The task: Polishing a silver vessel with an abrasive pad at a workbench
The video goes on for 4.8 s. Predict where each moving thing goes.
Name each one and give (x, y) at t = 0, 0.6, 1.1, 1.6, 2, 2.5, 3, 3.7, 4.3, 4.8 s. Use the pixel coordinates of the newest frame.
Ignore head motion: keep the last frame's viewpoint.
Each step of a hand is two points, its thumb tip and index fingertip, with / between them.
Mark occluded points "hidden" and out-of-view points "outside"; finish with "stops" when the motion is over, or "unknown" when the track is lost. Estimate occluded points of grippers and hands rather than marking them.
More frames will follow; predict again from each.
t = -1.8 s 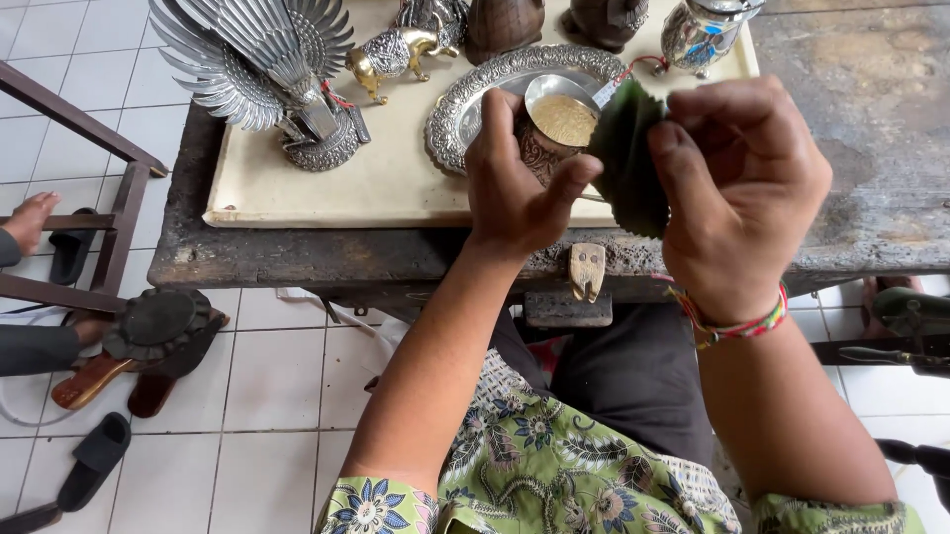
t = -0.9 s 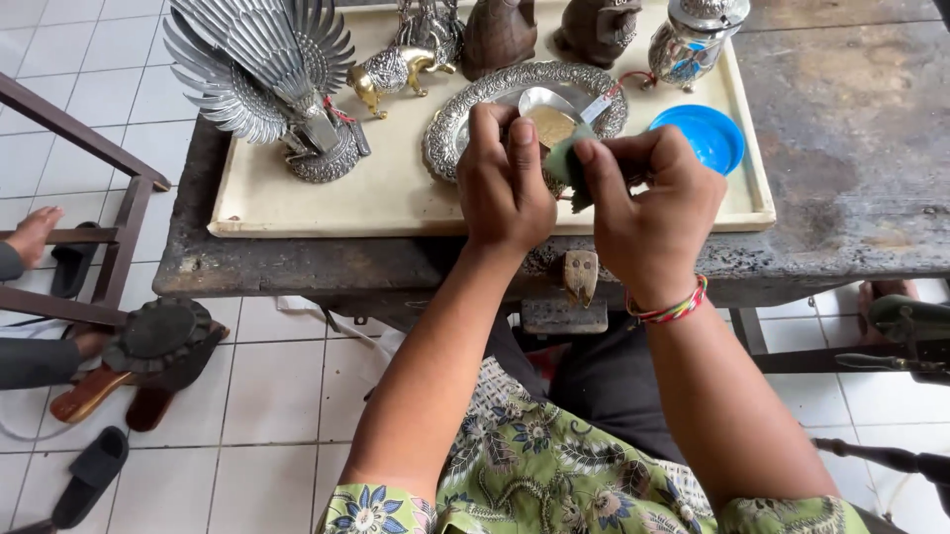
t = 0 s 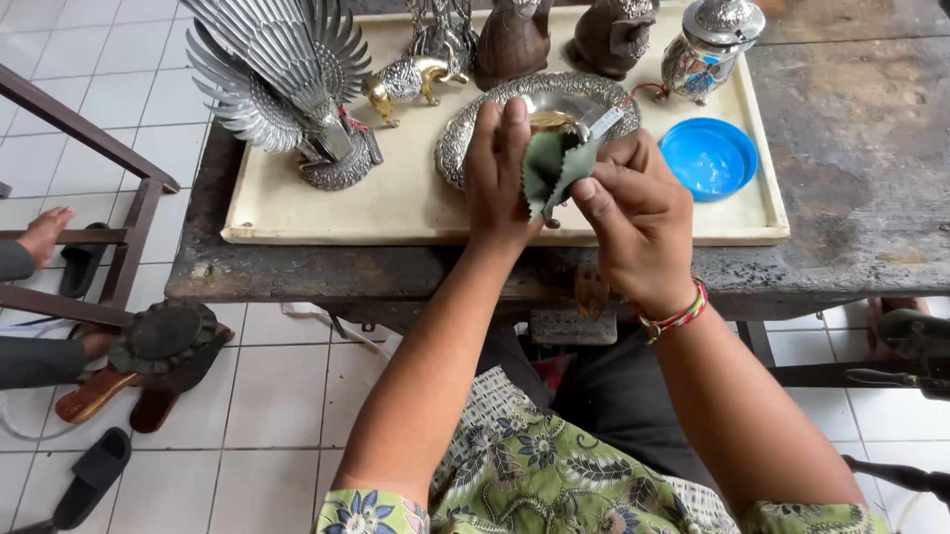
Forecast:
small embossed silver jug: (546, 128) (557, 147) (534, 130) (559, 144) (541, 150) (558, 164) (560, 153) (551, 156) (563, 158) (565, 158)
green zigzag-edged polishing cloth: (555, 171) (603, 120) (562, 124) (607, 102) (558, 112) (587, 112) (554, 134) (562, 130) (577, 115) (607, 135)
left hand: (513, 109)/(520, 145) (604, 198)/(539, 59) (584, 170)/(532, 103) (619, 194)/(563, 89) (507, 96)/(540, 105) (545, 112)/(558, 118) (525, 109)/(550, 119) (527, 111)/(532, 109) (540, 116)/(537, 117) (560, 131)/(552, 126)
right hand: (580, 183)/(565, 178) (647, 101)/(643, 150) (571, 140)/(578, 171) (630, 76)/(626, 115) (563, 120)/(559, 125) (615, 84)/(617, 144) (555, 150)/(571, 161) (584, 128)/(584, 121) (606, 126)/(616, 111) (619, 95)/(644, 116)

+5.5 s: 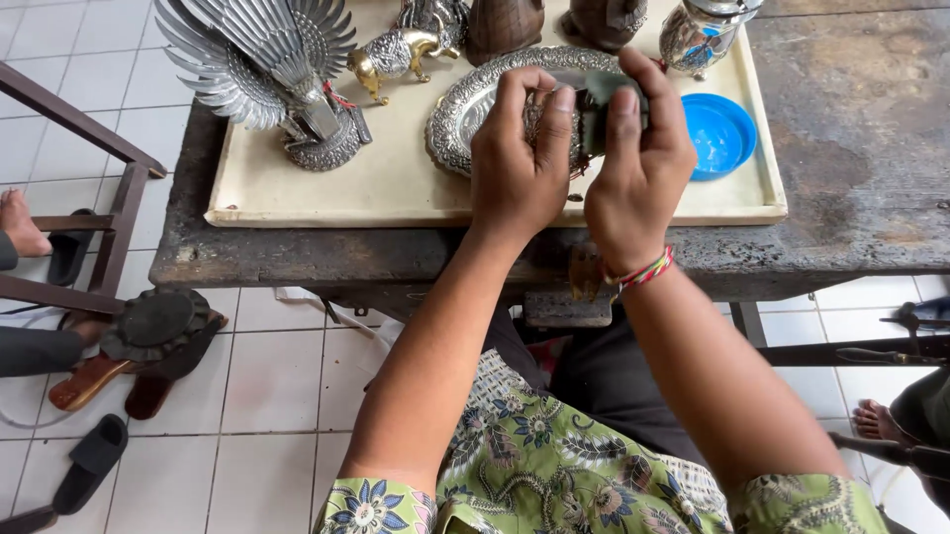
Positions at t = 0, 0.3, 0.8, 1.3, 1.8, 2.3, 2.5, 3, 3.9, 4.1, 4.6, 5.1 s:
small embossed silver jug: (561, 131) (549, 122) (528, 130) (536, 147) (543, 155) (555, 155) (564, 112) (562, 119) (576, 127) (566, 131) (580, 134) (596, 158)
green zigzag-edged polishing cloth: (601, 104) (585, 110) (658, 75) (578, 158) (583, 146) (594, 156) (597, 139) (594, 131) (608, 133) (598, 152) (617, 121) (624, 129)
left hand: (559, 95)/(551, 92) (520, 82)/(522, 91) (536, 116)/(499, 51) (537, 127)/(572, 64) (541, 125)/(597, 74) (536, 100)/(567, 51) (539, 149)/(546, 83) (586, 132)/(566, 45) (614, 181)/(563, 57) (583, 146)/(562, 87) (631, 160)/(549, 87) (629, 180)/(570, 116)
right hand: (630, 93)/(625, 58) (594, 145)/(587, 115) (720, 64)/(683, 42) (585, 116)/(580, 109) (598, 115)/(626, 82) (616, 115)/(609, 138) (631, 96)/(619, 112) (606, 94)/(622, 81) (629, 99)/(624, 134) (612, 110)/(613, 142) (618, 99)/(615, 151) (611, 93)/(612, 149)

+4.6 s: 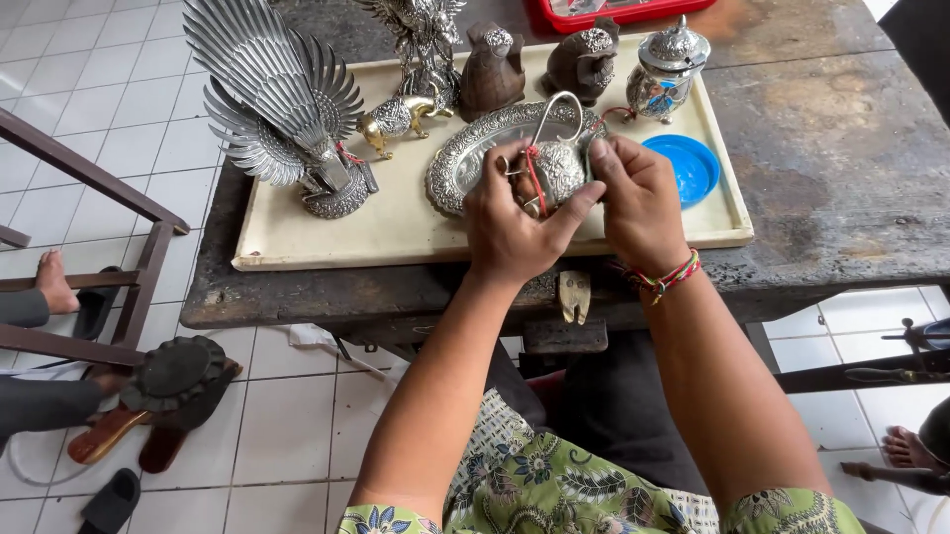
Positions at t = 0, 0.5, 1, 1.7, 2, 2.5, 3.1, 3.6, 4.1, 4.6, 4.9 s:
small embossed silver jug: (555, 172) (570, 192) (569, 193) (549, 178) (553, 177) (550, 173) (528, 165) (533, 169) (516, 158) stops
green zigzag-edged polishing cloth: (591, 160) (594, 167) (596, 180) (584, 159) (584, 140) (610, 137) (583, 167) (588, 159) (608, 181) (579, 155) (574, 183)
left hand: (599, 192)/(527, 135) (600, 209)/(545, 158) (596, 208)/(542, 162) (579, 195)/(517, 155) (579, 190)/(517, 153) (576, 191)/(511, 153) (553, 169)/(498, 163) (570, 176)/(513, 159) (540, 150)/(492, 158) (555, 157)/(504, 160) (541, 158)/(494, 160)
right hand: (590, 142)/(591, 186) (581, 138)/(586, 184) (583, 138)/(591, 162) (586, 153)/(585, 172) (574, 156)/(565, 170) (668, 115)/(614, 95) (569, 165)/(571, 186) (581, 158)/(577, 177) (607, 164)/(615, 164) (569, 133)/(567, 163) (568, 167)/(570, 180)

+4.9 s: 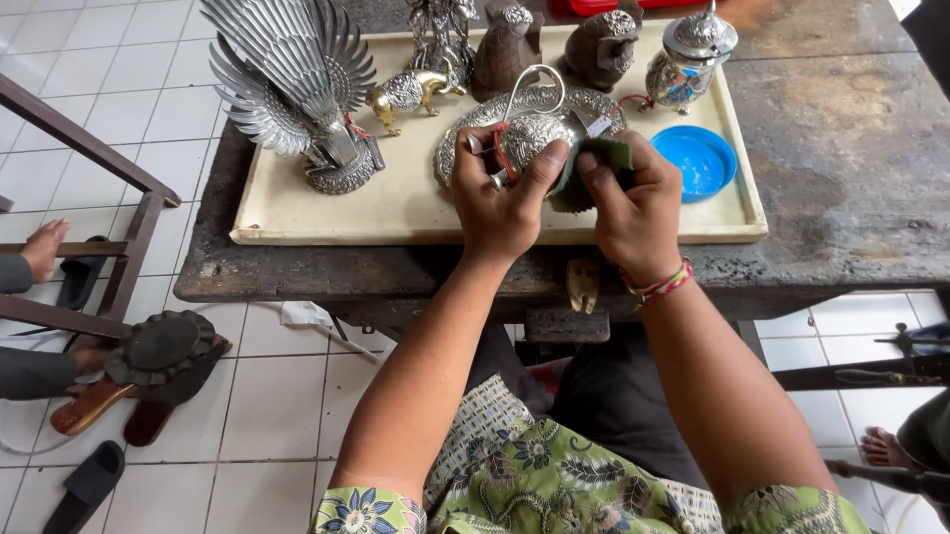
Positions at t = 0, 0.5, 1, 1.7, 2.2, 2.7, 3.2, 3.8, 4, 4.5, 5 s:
small embossed silver jug: (534, 144) (537, 146) (545, 150) (542, 154) (544, 144) (559, 154) (572, 158) (564, 154) (558, 149) (561, 157) (555, 166)
green zigzag-edged polishing cloth: (591, 169) (587, 176) (603, 166) (593, 182) (592, 175) (612, 159) (626, 149) (625, 154) (613, 176) (618, 170) (605, 165)
left hand: (562, 139)/(511, 140) (560, 136)/(519, 141) (574, 141)/(526, 148) (546, 127)/(529, 133) (563, 137)/(522, 136) (588, 165)/(531, 152) (609, 172)/(522, 101) (590, 175)/(552, 112) (574, 166)/(536, 110) (585, 178)/(546, 121) (576, 187)/(548, 134)
right hand: (586, 152)/(587, 166) (582, 160)/(588, 172) (594, 140)/(590, 174) (583, 170)/(584, 157) (588, 146)/(597, 166) (598, 143)/(590, 155) (615, 126)/(625, 166) (609, 141)/(596, 144) (595, 153)/(581, 142) (604, 160)/(592, 150) (594, 152)/(588, 160)

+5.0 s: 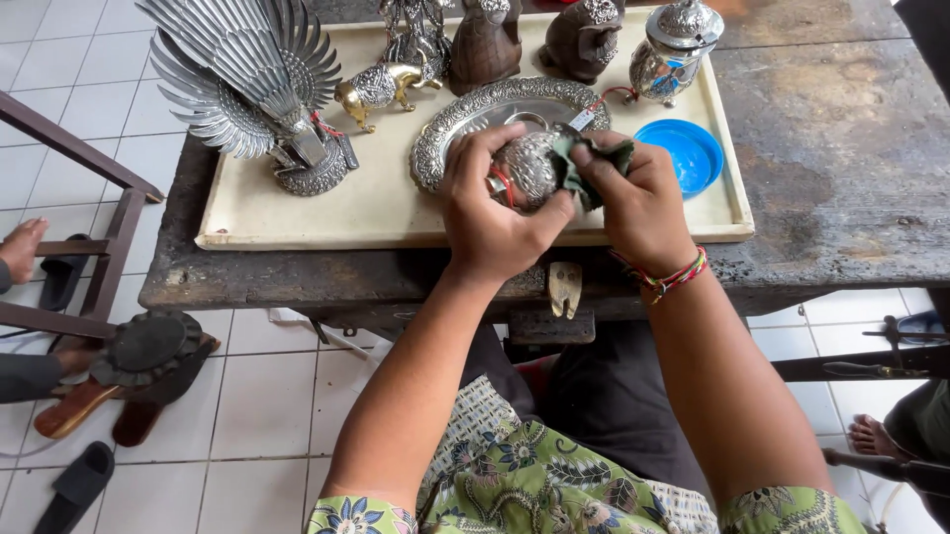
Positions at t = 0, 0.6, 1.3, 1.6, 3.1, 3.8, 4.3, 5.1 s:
small embossed silver jug: (531, 166) (575, 178) (560, 180) (562, 180) (542, 124) (515, 129) (508, 129) (521, 148)
green zigzag-edged polishing cloth: (586, 163) (621, 147) (603, 150) (608, 155) (553, 154) (536, 163) (535, 177) (548, 201)
left hand: (555, 189)/(523, 133) (593, 213)/(577, 152) (573, 212)/(554, 158) (580, 208)/(551, 162) (554, 146)/(537, 88) (545, 144)/(511, 101) (540, 141)/(519, 112) (558, 186)/(530, 122)
right hand: (575, 149)/(568, 159) (614, 118)/(611, 168) (607, 129)/(606, 184) (613, 130)/(619, 186) (553, 126)/(603, 157) (547, 134)/(539, 118) (533, 148)/(537, 146) (541, 179)/(596, 51)

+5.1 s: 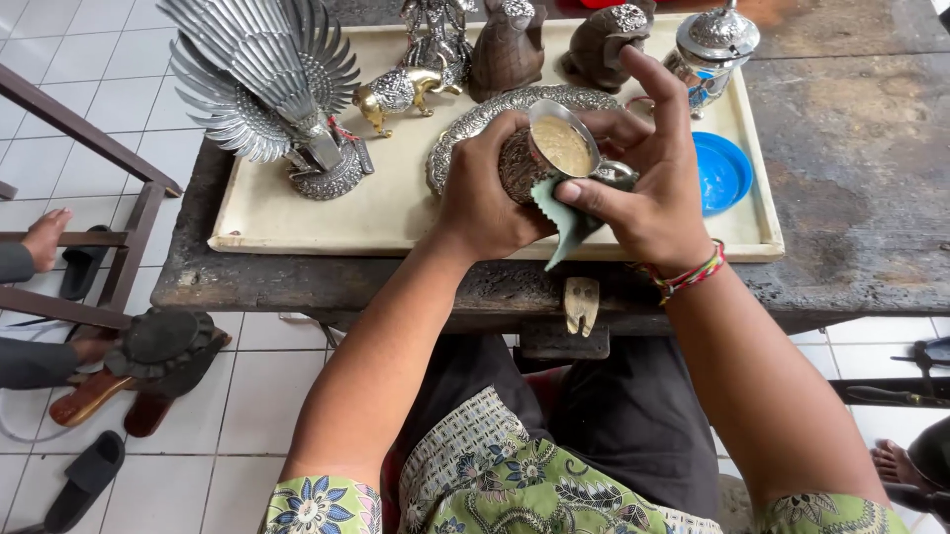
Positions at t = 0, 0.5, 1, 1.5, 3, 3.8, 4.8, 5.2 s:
small embossed silver jug: (540, 160) (549, 169) (553, 172) (549, 170) (558, 170) (558, 171) (547, 155) (545, 154)
green zigzag-edged polishing cloth: (567, 217) (611, 200) (599, 182) (606, 164) (607, 157) (606, 159) (690, 83) (683, 100)
left hand: (578, 201)/(551, 133) (572, 192)/(544, 123) (583, 198)/(555, 128) (573, 192)/(549, 123) (598, 185)/(551, 128) (584, 183)/(551, 125) (569, 178)/(529, 115) (565, 183)/(529, 115)
right hand: (561, 193)/(624, 62) (598, 141)/(612, 136) (594, 122)/(617, 124) (591, 154)/(625, 80) (584, 144)/(599, 160) (592, 129)/(610, 162) (704, 86)/(729, 60) (703, 92)/(704, 73)

